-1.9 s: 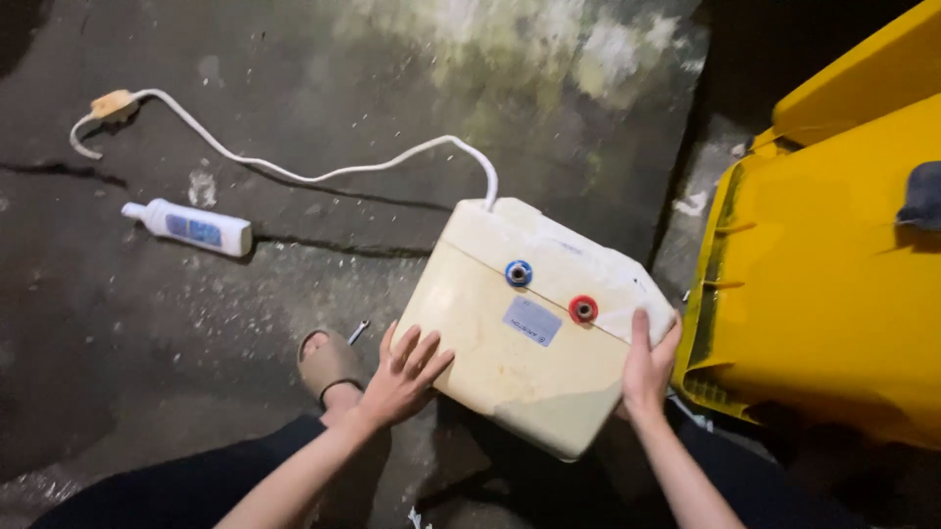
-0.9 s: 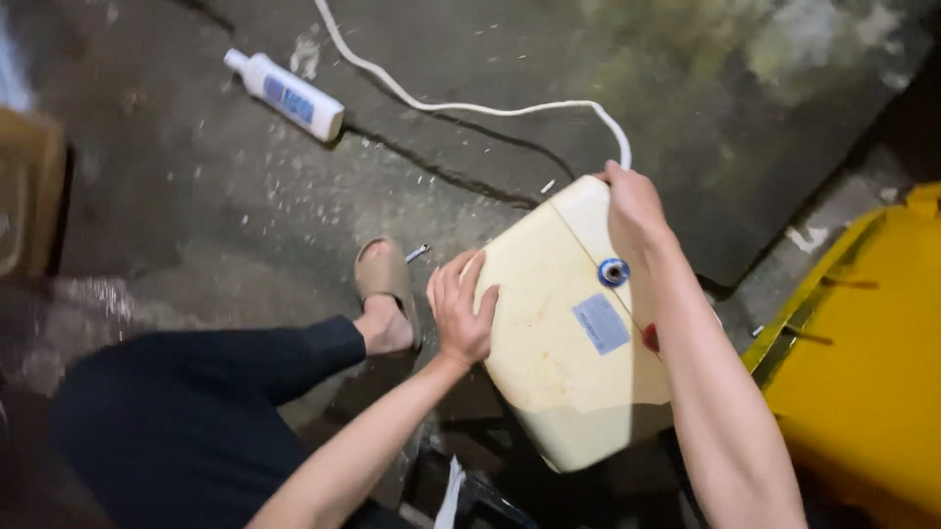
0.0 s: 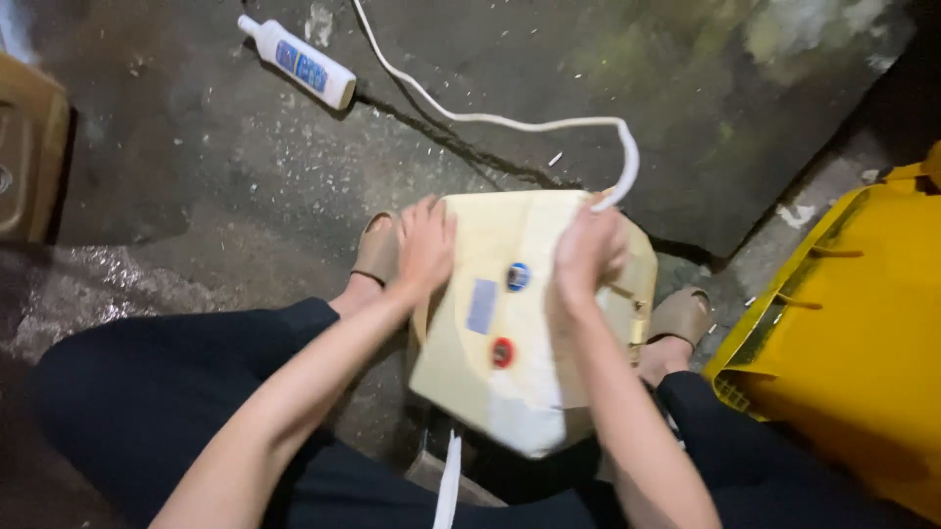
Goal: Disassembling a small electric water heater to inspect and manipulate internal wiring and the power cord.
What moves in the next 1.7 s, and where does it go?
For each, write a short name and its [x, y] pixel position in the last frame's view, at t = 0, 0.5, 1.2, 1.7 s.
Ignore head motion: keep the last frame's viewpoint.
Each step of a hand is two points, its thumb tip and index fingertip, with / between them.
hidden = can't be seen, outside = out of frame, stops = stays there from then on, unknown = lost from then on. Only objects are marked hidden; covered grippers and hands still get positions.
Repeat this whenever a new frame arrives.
cream plastic water heater: [522, 320] [516, 309] [502, 296] [502, 296]
white power cord with plug: [456, 116] [456, 116] [392, 101] [392, 124]
left hand: [455, 217]/[446, 204] [434, 254]/[424, 227] [461, 225]/[452, 197] [448, 214]/[449, 219]
right hand: [592, 205]/[592, 209] [487, 176]/[506, 119] [442, 229]/[440, 214] [486, 166]/[494, 179]

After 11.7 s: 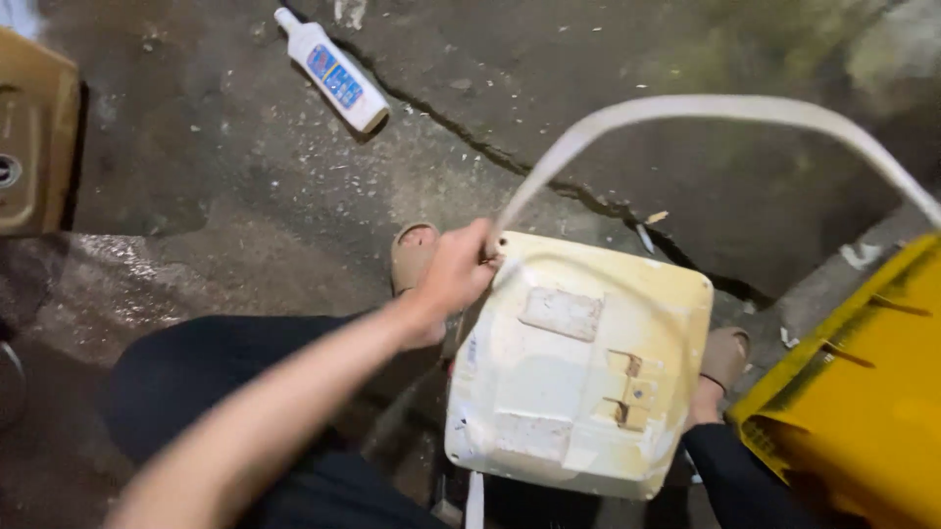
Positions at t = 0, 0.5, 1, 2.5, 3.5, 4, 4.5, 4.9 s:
white power cord with plug: [720, 106] [750, 68] [683, 159] [798, 183] [717, 167] [680, 177] [684, 224] [645, 249]
left hand: [502, 264]/[484, 248] [490, 290]/[483, 278] [498, 281]/[495, 273] [540, 223]/[521, 287] [524, 229]/[517, 278] [499, 229]/[500, 279] [529, 194]/[523, 245] [564, 174]/[530, 249]

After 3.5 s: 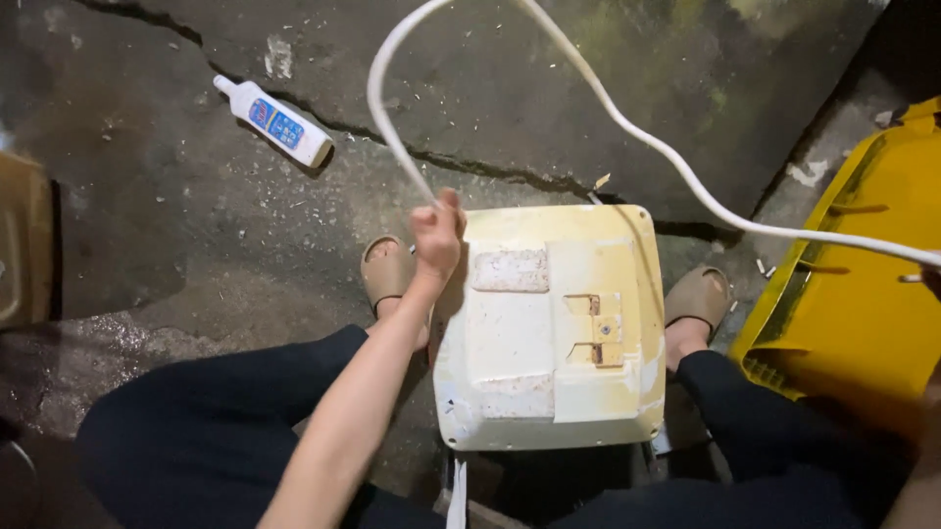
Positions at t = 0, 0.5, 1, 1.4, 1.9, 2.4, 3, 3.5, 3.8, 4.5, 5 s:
white power cord with plug: [595, 85] [564, 101] [566, 132] [525, 154] [488, 220] [513, 233] [535, 269] [552, 326] [523, 353] [418, 342] [391, 317]
left hand: [446, 189]/[451, 237] [419, 192]/[432, 238] [407, 128]/[420, 180] [384, 66]/[391, 153] [327, 101]/[345, 166] [348, 149]/[374, 192] [393, 135]/[418, 193] [641, 249]/[660, 278] [656, 296]/[686, 305] [653, 246]/[677, 231] [587, 188]/[599, 207]

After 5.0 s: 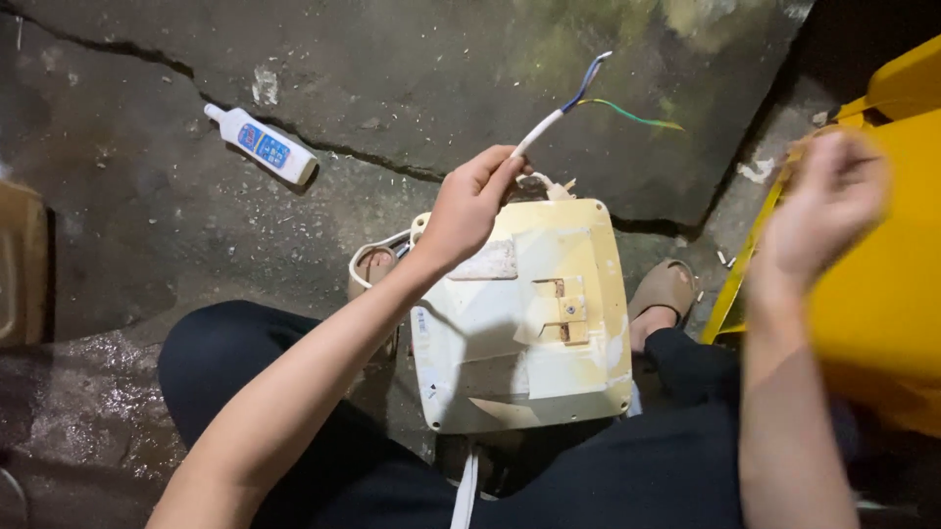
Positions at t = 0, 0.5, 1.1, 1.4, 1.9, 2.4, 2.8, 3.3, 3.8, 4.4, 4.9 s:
white power cord with plug: [360, 276] [392, 311] [387, 305] [403, 306] [443, 322] [461, 337] [464, 342] [445, 341] [459, 341] [470, 350] [466, 341]
left hand: [518, 157]/[532, 176] [558, 237]/[551, 249] [556, 214]/[547, 228] [539, 230]/[533, 233] [540, 197]/[532, 183] [549, 141]/[564, 154] [535, 144]/[552, 164] [526, 137]/[543, 167] [536, 174]/[538, 190] [551, 157]/[561, 168] [566, 162]/[566, 154]
right hand: [832, 139]/[825, 146] [574, 187]/[567, 176] [567, 189]/[563, 174] [542, 198]/[537, 190] [576, 191]/[556, 188] [551, 217]/[531, 237] [540, 235]/[521, 238] [530, 183]/[506, 198] [535, 233]/[514, 221] [541, 224]/[516, 223] [551, 214]/[545, 214]

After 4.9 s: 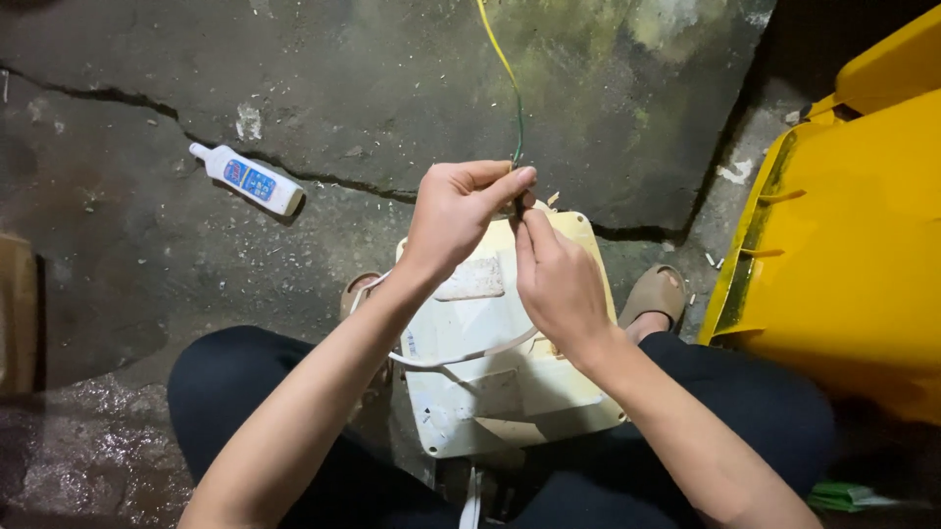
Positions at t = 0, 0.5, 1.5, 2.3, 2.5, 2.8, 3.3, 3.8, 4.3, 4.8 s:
white power cord with plug: [448, 360] [441, 368] [447, 367] [433, 362] [436, 366] [428, 370] [425, 374] [419, 344] [424, 346] [436, 336]
left hand: [534, 177]/[535, 170] [509, 194]/[522, 200] [510, 185]/[516, 194] [456, 133]/[462, 144] [453, 131]/[458, 146] [450, 133]/[447, 144] [456, 138]/[455, 147] [575, 352]/[580, 346] [709, 496]/[709, 500] [709, 493]/[696, 472]
right hand: [524, 229]/[519, 229] [511, 249]/[510, 269] [515, 237]/[505, 262] [511, 267]/[488, 287] [493, 258]/[476, 273] [486, 250]/[465, 247] [474, 245]/[453, 235] [525, 161]/[511, 154] [542, 161]/[528, 157] [574, 149]/[559, 140]

